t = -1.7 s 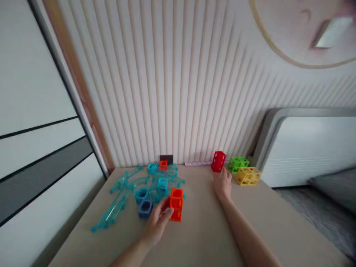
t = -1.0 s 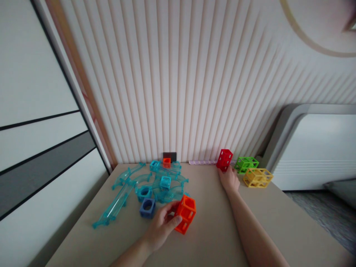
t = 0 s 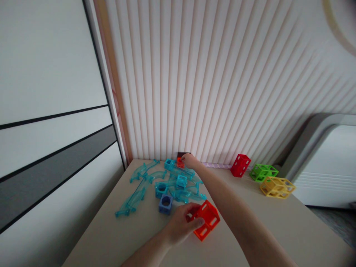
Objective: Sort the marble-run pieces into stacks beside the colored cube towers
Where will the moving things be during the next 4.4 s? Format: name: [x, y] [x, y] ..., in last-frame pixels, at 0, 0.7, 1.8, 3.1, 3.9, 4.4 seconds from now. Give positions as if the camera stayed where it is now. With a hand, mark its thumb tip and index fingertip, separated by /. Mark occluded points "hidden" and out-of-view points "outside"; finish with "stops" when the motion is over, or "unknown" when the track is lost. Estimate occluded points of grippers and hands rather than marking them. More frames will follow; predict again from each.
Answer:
orange two-cube tower: [205, 220] [206, 220] [198, 211] [202, 217] [201, 219] [203, 222]
single orange cube: [180, 162] hidden [215, 183] [203, 191] [205, 192] [202, 193]
left hand: [204, 221]/[205, 210] [205, 222]/[206, 212] [192, 204]/[196, 197] [201, 211]/[202, 204] [193, 206]/[206, 212] [200, 216]/[202, 207]

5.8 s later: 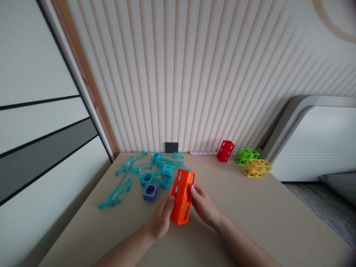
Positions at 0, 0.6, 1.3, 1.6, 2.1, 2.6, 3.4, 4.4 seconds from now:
orange two-cube tower: [181, 205] [182, 204] [178, 190] stops
single orange cube: [186, 179] [185, 179] [177, 168] [177, 169] [177, 169] [180, 168] [174, 167] [177, 170]
left hand: [173, 195]/[181, 183] [175, 196]/[179, 182] [177, 191]/[176, 183] [176, 189]/[177, 183] [174, 189]/[178, 184] [174, 189]/[175, 180] stops
right hand: [190, 184]/[180, 191] [189, 185]/[181, 190] [183, 190]/[176, 183] [182, 190]/[177, 185] [180, 194]/[179, 193] [185, 191]/[177, 185] [184, 189]/[179, 180] [184, 193]/[181, 183]

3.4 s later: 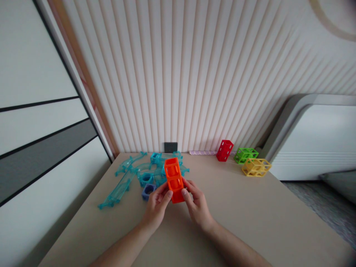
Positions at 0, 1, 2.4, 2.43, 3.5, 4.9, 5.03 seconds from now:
orange two-cube tower: [176, 188] [176, 189] [178, 188] [179, 188] [232, 164] stops
single orange cube: [172, 168] [175, 170] [180, 175] [181, 176] [236, 156] stops
left hand: [173, 190]/[174, 181] [172, 192]/[175, 182] [173, 192]/[170, 187] [174, 193]/[171, 187] [178, 196]/[179, 200] [179, 200]/[181, 203] [175, 201]/[179, 201]
right hand: [182, 189]/[177, 180] [182, 193]/[179, 183] [175, 200]/[177, 190] [175, 200]/[177, 190] [226, 165]/[231, 166] [186, 183]/[182, 177] [188, 182]/[183, 176]

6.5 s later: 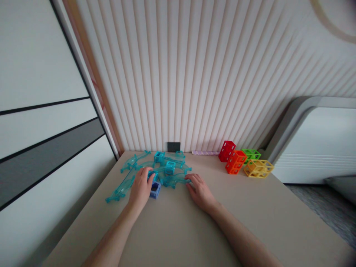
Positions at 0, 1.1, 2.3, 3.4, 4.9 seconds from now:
straight translucent teal track: hidden hidden hidden [165, 170] [178, 181]
left hand: [153, 174]/[153, 171] [153, 173]/[154, 170] [155, 175]/[155, 171] [158, 176]/[160, 173] [170, 190]/[167, 177]

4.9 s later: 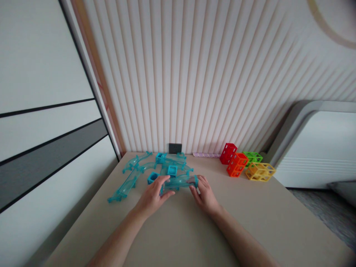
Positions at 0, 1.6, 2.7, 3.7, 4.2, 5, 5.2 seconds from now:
straight translucent teal track: [180, 182] [190, 204] [189, 203] [188, 197] [185, 197] [181, 192] [183, 194]
straight translucent teal track: [175, 159] [175, 159] hidden [195, 187] [190, 191] [182, 186] [184, 185]
left hand: [171, 191]/[169, 178] [181, 211]/[176, 196] [181, 210]/[176, 196] [183, 202]/[176, 190] [177, 196]/[173, 188] [169, 187]/[166, 182] [170, 186]/[169, 183]
right hand: [191, 186]/[187, 185] [182, 158]/[179, 159] unknown

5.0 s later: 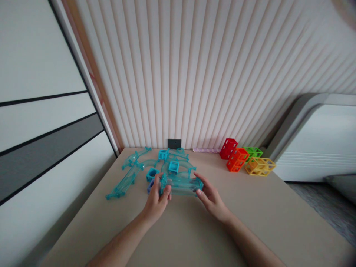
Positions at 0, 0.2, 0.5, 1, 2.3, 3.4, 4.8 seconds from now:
straight translucent teal track: [181, 188] [183, 190] [181, 188] [185, 185] [188, 185] stops
straight translucent teal track: [182, 182] [184, 181] [182, 182] [186, 178] stops
left hand: [169, 184]/[166, 178] [170, 183]/[168, 179] [168, 182]/[167, 176] [174, 186]/[172, 179] stops
right hand: [198, 191]/[195, 175] [199, 190]/[196, 173] [200, 197]/[197, 173] [201, 184]/[198, 170] [203, 181]/[203, 173] [202, 187]/[200, 168] [207, 182]/[203, 169]

